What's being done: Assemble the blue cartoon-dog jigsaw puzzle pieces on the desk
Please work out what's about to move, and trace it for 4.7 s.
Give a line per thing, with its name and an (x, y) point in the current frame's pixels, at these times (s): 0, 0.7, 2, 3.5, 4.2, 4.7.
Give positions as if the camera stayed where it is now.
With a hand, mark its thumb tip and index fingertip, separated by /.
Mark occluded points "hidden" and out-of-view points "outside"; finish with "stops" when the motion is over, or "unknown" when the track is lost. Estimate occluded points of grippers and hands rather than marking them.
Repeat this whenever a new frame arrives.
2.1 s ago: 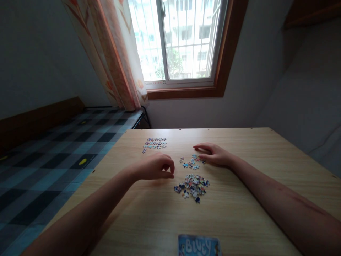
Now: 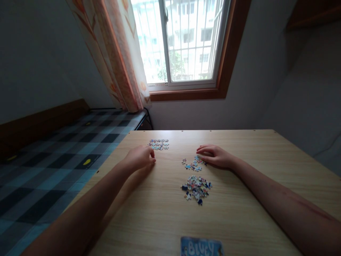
purple puzzle piece: (154, 159) (150, 153) stops
dark navy puzzle piece: (184, 188) (184, 188) (185, 187) (167, 170) hidden hidden
left hand: (155, 161)/(153, 160) (149, 151)/(150, 152) (185, 190)/(183, 191) (164, 171)/(167, 171) (175, 165)/(173, 167) (176, 163)/(173, 165)

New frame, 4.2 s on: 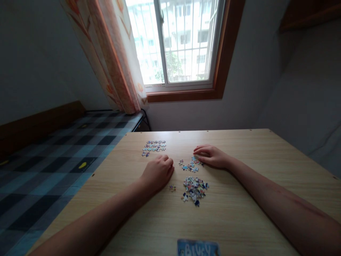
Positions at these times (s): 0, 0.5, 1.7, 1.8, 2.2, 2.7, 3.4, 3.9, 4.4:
left hand: (173, 166)/(170, 169) (174, 165)/(171, 166) (163, 169)/(160, 161) (162, 170)/(161, 162) (163, 170)/(161, 160) (164, 166)/(159, 157) (162, 166)/(154, 156) (163, 168)/(155, 157) (165, 164)/(157, 157)

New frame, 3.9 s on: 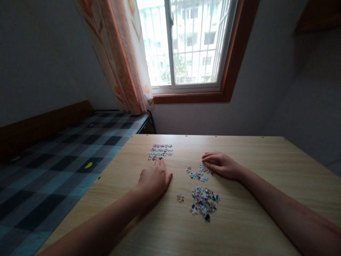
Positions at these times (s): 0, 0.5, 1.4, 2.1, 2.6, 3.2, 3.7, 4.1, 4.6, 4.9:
left hand: (170, 173)/(162, 161) (171, 169)/(163, 161) (177, 177)/(169, 174) (163, 164)/(164, 168) (169, 178)/(169, 168) (172, 169)/(164, 160) (171, 169)/(163, 159) (171, 164)/(166, 155) (171, 164)/(167, 162) (174, 165)/(170, 157)

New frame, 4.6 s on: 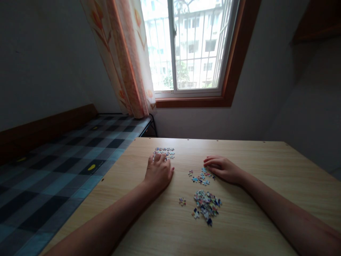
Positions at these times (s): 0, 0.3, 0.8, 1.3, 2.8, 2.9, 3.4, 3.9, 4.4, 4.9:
left hand: (173, 167)/(170, 165) (176, 168)/(172, 160) (176, 168)/(171, 163) (178, 176)/(173, 169) (158, 154)/(160, 152) (157, 154)/(159, 153) (165, 160)/(167, 157) (166, 160)/(166, 159) (164, 158)/(165, 156) (166, 160)/(168, 159)

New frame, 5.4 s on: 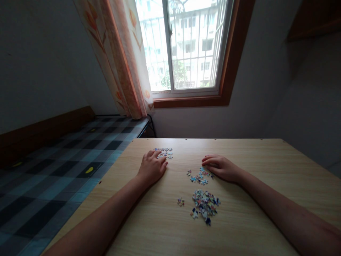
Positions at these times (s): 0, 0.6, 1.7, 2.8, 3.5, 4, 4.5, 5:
orange multicolored puzzle piece: (181, 202) (181, 202) (185, 187) (193, 177) stops
white and navy puzzle piece: (195, 214) (195, 214) (195, 214) (195, 214) (181, 202) (171, 187) (172, 173) (170, 172)
left hand: (166, 162)/(166, 161) (170, 163)/(171, 162) (184, 185)/(172, 185) (192, 179)/(180, 185) (178, 203)/(177, 203) (168, 182)/(169, 185) (171, 173)/(171, 176) (153, 159)/(158, 160)
right hand: (207, 167)/(202, 167) (206, 167)/(202, 166) (209, 158)/(205, 156) (212, 161)/(207, 162) stops

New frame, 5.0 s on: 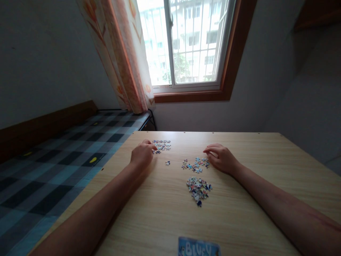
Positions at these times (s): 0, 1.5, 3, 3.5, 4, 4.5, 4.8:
white and navy puzzle piece: (167, 163) (168, 162) (164, 153) stops
left hand: (151, 150)/(156, 151) (168, 172)/(167, 169) (161, 162)/(163, 157) (162, 162)/(162, 155) (164, 161)/(163, 157) (180, 166)/(173, 172) (180, 168)/(173, 174)

